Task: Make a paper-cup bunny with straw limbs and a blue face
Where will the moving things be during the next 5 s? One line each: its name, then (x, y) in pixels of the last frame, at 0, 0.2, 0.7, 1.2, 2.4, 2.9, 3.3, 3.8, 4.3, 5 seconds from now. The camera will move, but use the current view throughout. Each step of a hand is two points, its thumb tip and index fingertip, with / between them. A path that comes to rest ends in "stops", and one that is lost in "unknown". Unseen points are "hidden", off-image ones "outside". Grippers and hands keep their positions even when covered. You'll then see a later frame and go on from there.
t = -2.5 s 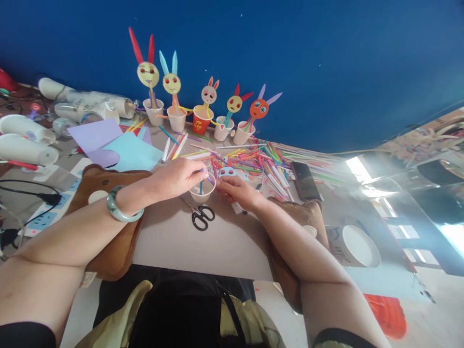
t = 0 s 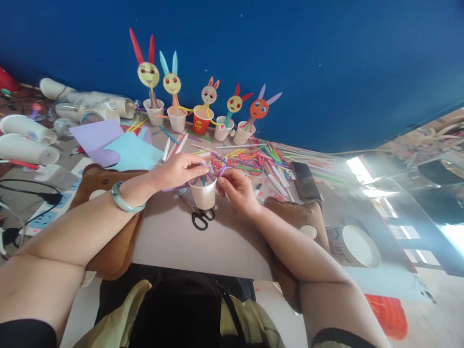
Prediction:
white paper cup with purple and blue straws: (204, 191) (204, 190) (208, 187) (208, 181) (210, 175) (214, 187) (215, 188) (214, 173) (220, 170) (212, 178)
left hand: (209, 169)/(206, 177) (209, 165)/(208, 173) (210, 162)/(213, 165) (209, 161)/(205, 161) (215, 178)/(219, 170) (220, 197)/(224, 180) (224, 199)/(224, 181) (218, 173)/(221, 166) (208, 157)/(214, 161) (205, 158)/(200, 148)
right hand: (218, 179)/(217, 178) (216, 184)/(214, 169) (210, 197)/(209, 179) (209, 193)/(211, 176) (235, 167)/(228, 156) (222, 174)/(226, 173) (221, 171)/(225, 174) (216, 179)/(223, 151) (220, 175)/(226, 151) (212, 184)/(215, 160)

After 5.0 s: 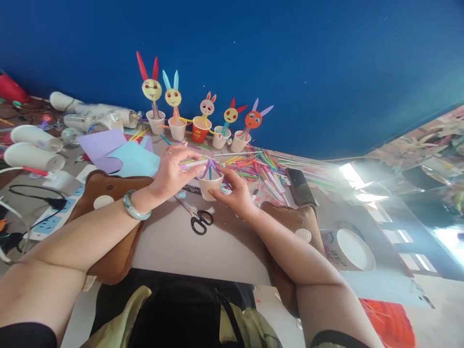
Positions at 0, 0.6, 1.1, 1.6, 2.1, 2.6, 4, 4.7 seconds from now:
white paper cup with purple and blue straws: (210, 184) (206, 188) (205, 189) (204, 190) (202, 193) (208, 184) (217, 189) (211, 175)
left hand: (204, 165)/(199, 155) (204, 169)/(201, 172) (203, 169)/(199, 177) (205, 169)/(201, 175) (206, 168)/(202, 175) (196, 149)/(195, 150) (217, 203)/(221, 178) (218, 189)/(209, 161)
right hand: (210, 189)/(213, 167) (205, 195)/(206, 172) (204, 196)/(205, 173) (205, 196)/(204, 174) (203, 198)/(203, 175) (208, 189)/(213, 167) (224, 175)/(228, 177) (227, 177)/(235, 170)

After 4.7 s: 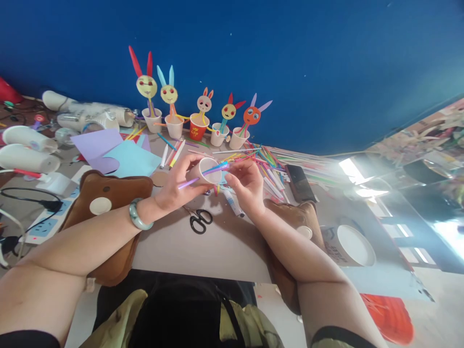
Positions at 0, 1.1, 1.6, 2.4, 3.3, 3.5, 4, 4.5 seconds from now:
white paper cup with purple and blue straws: (210, 174) (210, 198) (206, 202) (207, 202) (206, 202) (206, 203) (205, 203) (204, 196)
left hand: (216, 188)/(207, 159) (214, 186)/(215, 175) (213, 184)/(212, 182) (212, 188)/(212, 182) (212, 183)/(212, 182) (212, 184)/(212, 183) (211, 184)/(211, 181) (210, 179)/(210, 176)
right hand: (225, 175)/(233, 168) (215, 188)/(214, 191) (209, 192)/(216, 197) (212, 192)/(214, 193) (212, 191)/(214, 193) (213, 192)/(215, 194) (210, 190)/(213, 192) (210, 184)/(211, 181)

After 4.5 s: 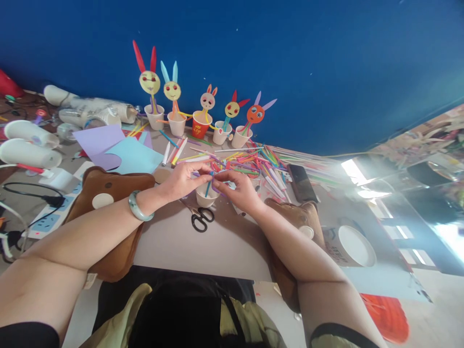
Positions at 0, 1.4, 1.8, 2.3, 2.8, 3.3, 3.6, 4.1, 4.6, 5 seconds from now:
white paper cup with purple and blue straws: (207, 194) (204, 175) (202, 181) (202, 186) (209, 190) (213, 192) (216, 192) (218, 190) (219, 190) (220, 184)
left hand: (213, 177)/(213, 174) (212, 182)/(210, 160) (210, 166)/(209, 162) (214, 174)/(214, 170) (211, 179)/(213, 175) (212, 183)/(216, 179) (209, 184)/(214, 183) (209, 182)/(214, 183) (208, 184)/(213, 186) (212, 179)/(222, 168)
right hand: (213, 182)/(213, 180) (220, 174)/(220, 173) (215, 180)/(215, 179) (205, 196)/(209, 166) (207, 199)/(208, 178) (204, 201)/(211, 180) (204, 200)/(212, 180) (208, 196)/(214, 179) (210, 195)/(215, 180) (209, 192)/(217, 174)

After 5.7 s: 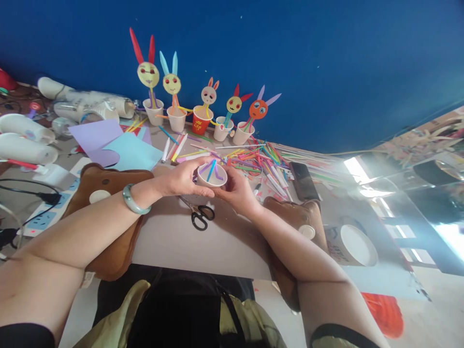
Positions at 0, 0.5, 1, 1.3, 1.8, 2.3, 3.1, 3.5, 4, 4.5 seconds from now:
white paper cup with purple and blue straws: (212, 178) (208, 177) (209, 176) (213, 174) (215, 172) (216, 173) (216, 171) (220, 171) (218, 171) (217, 176)
left hand: (215, 197)/(220, 161) (213, 187)/(217, 162) (212, 188)/(217, 157) (204, 179)/(208, 162) (207, 174)/(202, 170) (200, 169)/(211, 168) (201, 170)/(208, 166) (202, 171)/(209, 171) (203, 168)/(210, 165) (203, 169)/(206, 171)
right hand: (207, 188)/(213, 170) (223, 181)/(219, 172) (226, 177)/(222, 179) (230, 172)/(226, 173) (231, 171)/(227, 172) (231, 171)/(227, 171) (233, 170)/(228, 172) (235, 169)/(229, 168) (234, 170)/(227, 170) (231, 171)/(226, 171)

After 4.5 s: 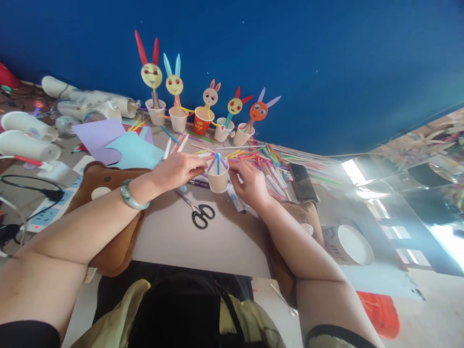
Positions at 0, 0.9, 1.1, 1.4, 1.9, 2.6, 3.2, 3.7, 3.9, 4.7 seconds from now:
white paper cup with purple and blue straws: (218, 175) (211, 181) (206, 187) (199, 192) (199, 195) (202, 194) (202, 194) (200, 193) (204, 184) (216, 165)
left hand: (204, 169)/(207, 170) (201, 169)/(210, 160) (209, 172)/(210, 166) (209, 173)/(207, 174) (212, 179)/(207, 177) (212, 176)/(206, 178) (215, 178)/(209, 179) (214, 176)/(209, 176) (212, 170)/(207, 168) (209, 164)/(201, 143)
right hand: (231, 171)/(226, 171) (225, 176)/(218, 171) (220, 182)/(215, 180) (215, 188)/(213, 188) (215, 191)/(215, 193) (218, 190)/(216, 193) (219, 190)/(217, 193) (217, 189)/(215, 192) (217, 186)/(215, 173) (230, 166)/(231, 165)

